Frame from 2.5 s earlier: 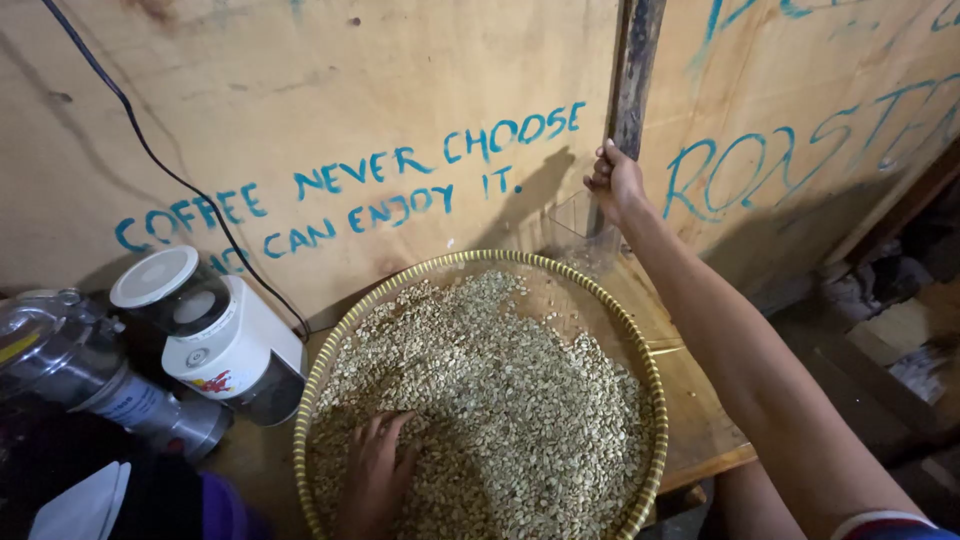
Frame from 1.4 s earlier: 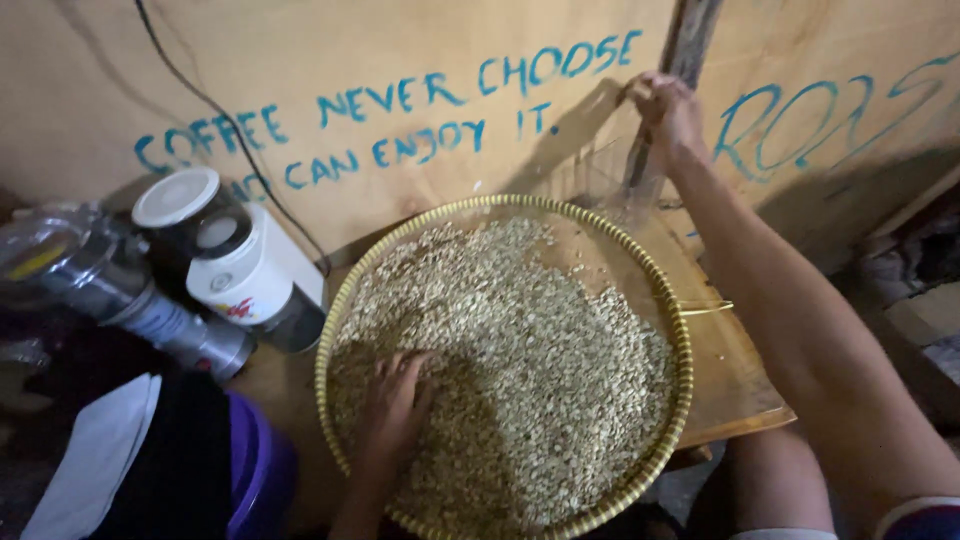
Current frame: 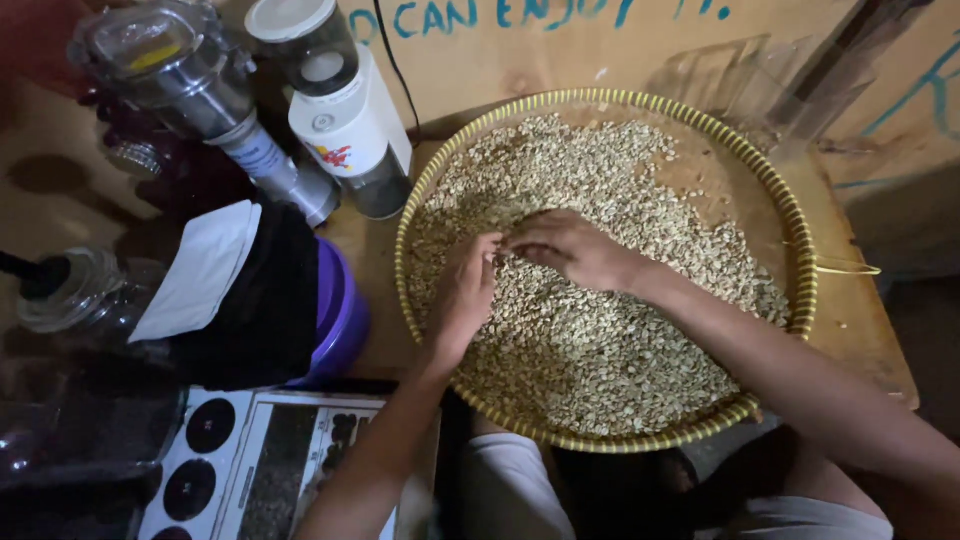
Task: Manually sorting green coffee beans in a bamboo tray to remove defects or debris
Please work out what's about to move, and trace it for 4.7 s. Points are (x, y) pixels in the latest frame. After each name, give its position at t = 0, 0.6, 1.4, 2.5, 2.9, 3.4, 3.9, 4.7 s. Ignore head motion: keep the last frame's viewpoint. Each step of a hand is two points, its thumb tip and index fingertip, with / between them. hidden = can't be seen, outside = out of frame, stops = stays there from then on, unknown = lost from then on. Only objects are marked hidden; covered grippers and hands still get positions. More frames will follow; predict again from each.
left hand: (484, 262)/(499, 239) (547, 276)/(574, 262) (555, 316)/(553, 288) (538, 294)/(545, 281) (539, 291)/(546, 280) (540, 292)/(547, 280) (572, 325)/(572, 304) (577, 344)/(576, 319)
right hand: (525, 254)/(505, 247) (625, 226)/(615, 230) (592, 299)/(588, 285) (584, 359)/(572, 340) (582, 346)/(573, 331) (588, 351)/(578, 341) (615, 258)/(594, 258) (597, 332)/(588, 317)

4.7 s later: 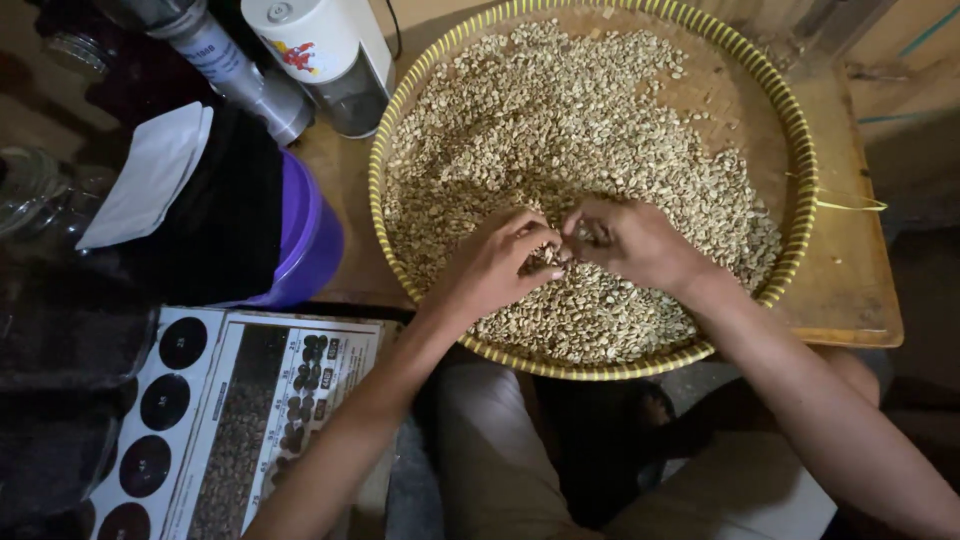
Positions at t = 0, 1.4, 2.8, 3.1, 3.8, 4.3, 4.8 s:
left hand: (553, 269)/(554, 243) (535, 248)/(538, 241) (540, 270)/(546, 261) (542, 269)/(545, 261) (538, 246)/(541, 238) (550, 248)/(551, 235) (530, 236)/(543, 221)
right hand: (574, 258)/(567, 241) (587, 258)/(568, 239) (573, 254)/(568, 237) (576, 253)/(566, 235) (571, 257)/(561, 240) (563, 255)/(557, 251) (608, 207)/(611, 224)

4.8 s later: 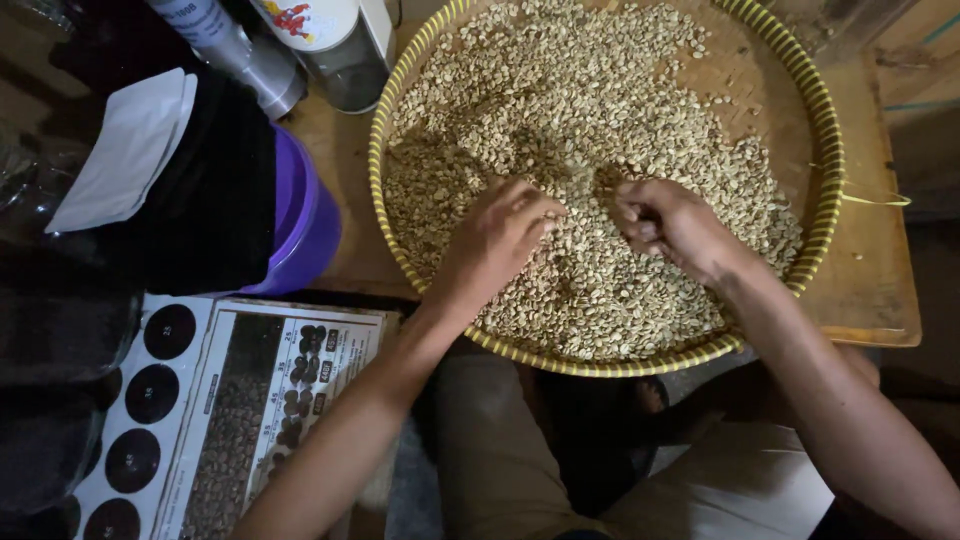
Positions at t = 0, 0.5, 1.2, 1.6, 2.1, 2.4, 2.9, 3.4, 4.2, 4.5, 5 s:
left hand: (543, 228)/(558, 212) (534, 229)/(550, 224) (550, 246)/(553, 234) (531, 220)/(544, 218) (524, 219)/(545, 218) (532, 226)/(543, 218) (524, 218)/(542, 212) (496, 206)/(519, 195) (514, 224)/(513, 227) stops
right hand: (627, 199)/(630, 218) (599, 212)/(577, 220) (595, 239)/(585, 223) (592, 247)/(580, 231) (592, 246)/(569, 227) (606, 224)/(590, 213) (586, 197)/(563, 188) (559, 231)/(542, 220) (548, 238)/(541, 221) (539, 239)/(532, 220) (545, 246)/(533, 227)

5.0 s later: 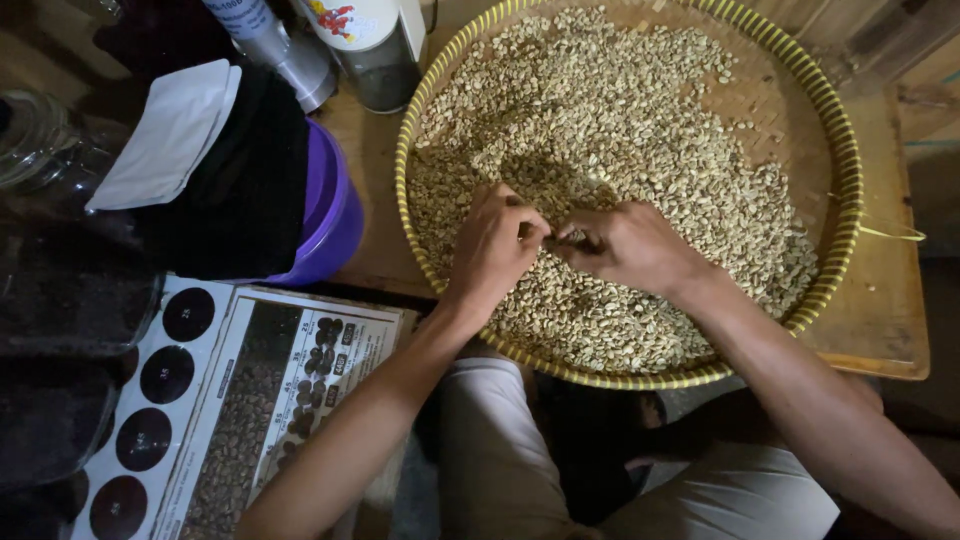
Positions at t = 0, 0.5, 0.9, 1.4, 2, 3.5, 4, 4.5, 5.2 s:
left hand: (536, 231)/(538, 233) (532, 212)/(545, 210) (527, 206)/(538, 198) (521, 200)/(532, 192) (538, 206)/(542, 196) (558, 283)/(554, 239) (530, 197)/(536, 188) (556, 259)/(564, 226) (569, 253)/(584, 222)
right hand: (567, 257)/(557, 237) (599, 219)/(592, 236) (560, 249)/(562, 266) (550, 268)/(529, 266) (574, 268)/(579, 255) (607, 204)/(601, 222) (580, 272)/(582, 244) (603, 238)/(596, 210) (616, 216)/(606, 189)

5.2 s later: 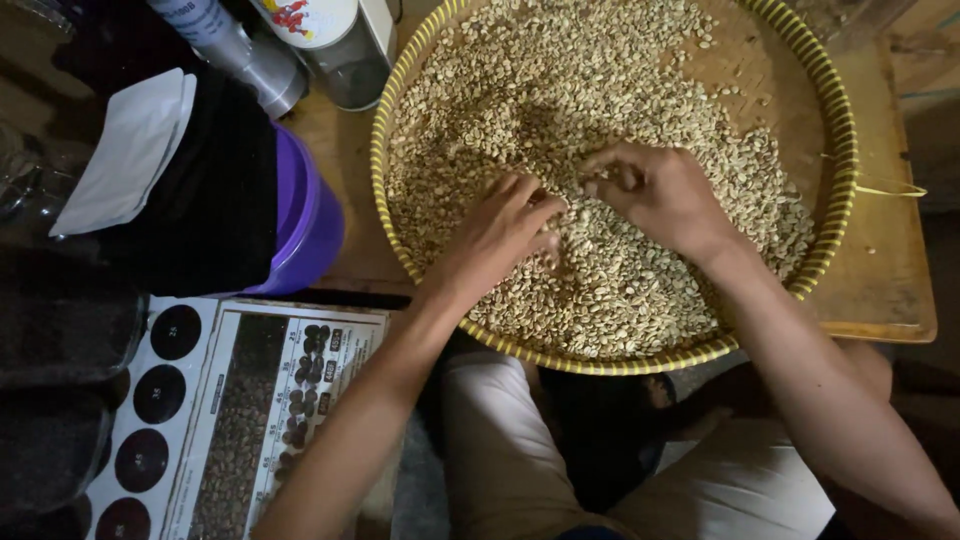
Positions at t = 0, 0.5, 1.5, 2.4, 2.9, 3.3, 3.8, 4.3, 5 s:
left hand: (552, 240)/(564, 207) (521, 196)/(520, 170) (514, 164)/(530, 154) (566, 203)/(571, 197) (572, 206)/(577, 202) (564, 188)/(566, 185) (569, 178)/(567, 174) (556, 202)/(559, 190) (534, 174)/(532, 161)
right hand: (595, 199)/(582, 171) (550, 241)/(546, 203) (632, 167)/(630, 150) (610, 176)/(601, 151) (613, 168)/(600, 144) (604, 167)/(597, 151) (597, 173)/(593, 185) (606, 159)/(626, 203) (557, 250)/(547, 230)

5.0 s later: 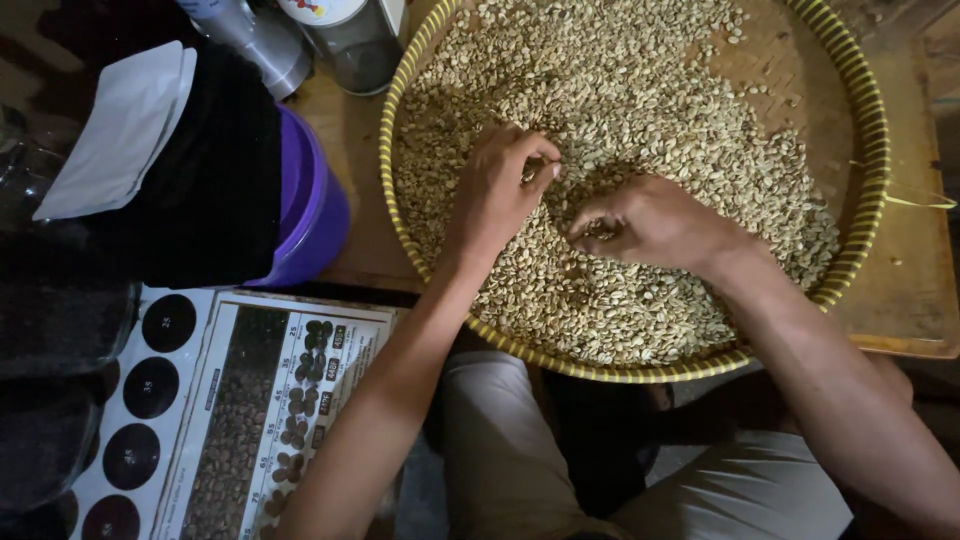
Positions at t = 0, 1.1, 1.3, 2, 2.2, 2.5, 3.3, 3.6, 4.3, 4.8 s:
left hand: (553, 170)/(552, 157) (600, 237)/(605, 201) (593, 161)/(578, 159) (558, 190)/(568, 181) (557, 189)/(568, 184) (547, 176)/(562, 169) (537, 165)/(559, 166) (544, 179)/(562, 171) (551, 171)/(560, 165) (550, 173)/(560, 161)
right hand: (574, 251)/(564, 230) (641, 181)/(634, 168) (637, 181)/(634, 166) (612, 201)/(597, 182) (594, 201)/(583, 181) (594, 209)/(580, 188) (636, 161)/(628, 188) (610, 194)/(594, 182) (617, 202)/(605, 178) (643, 204)/(633, 179)

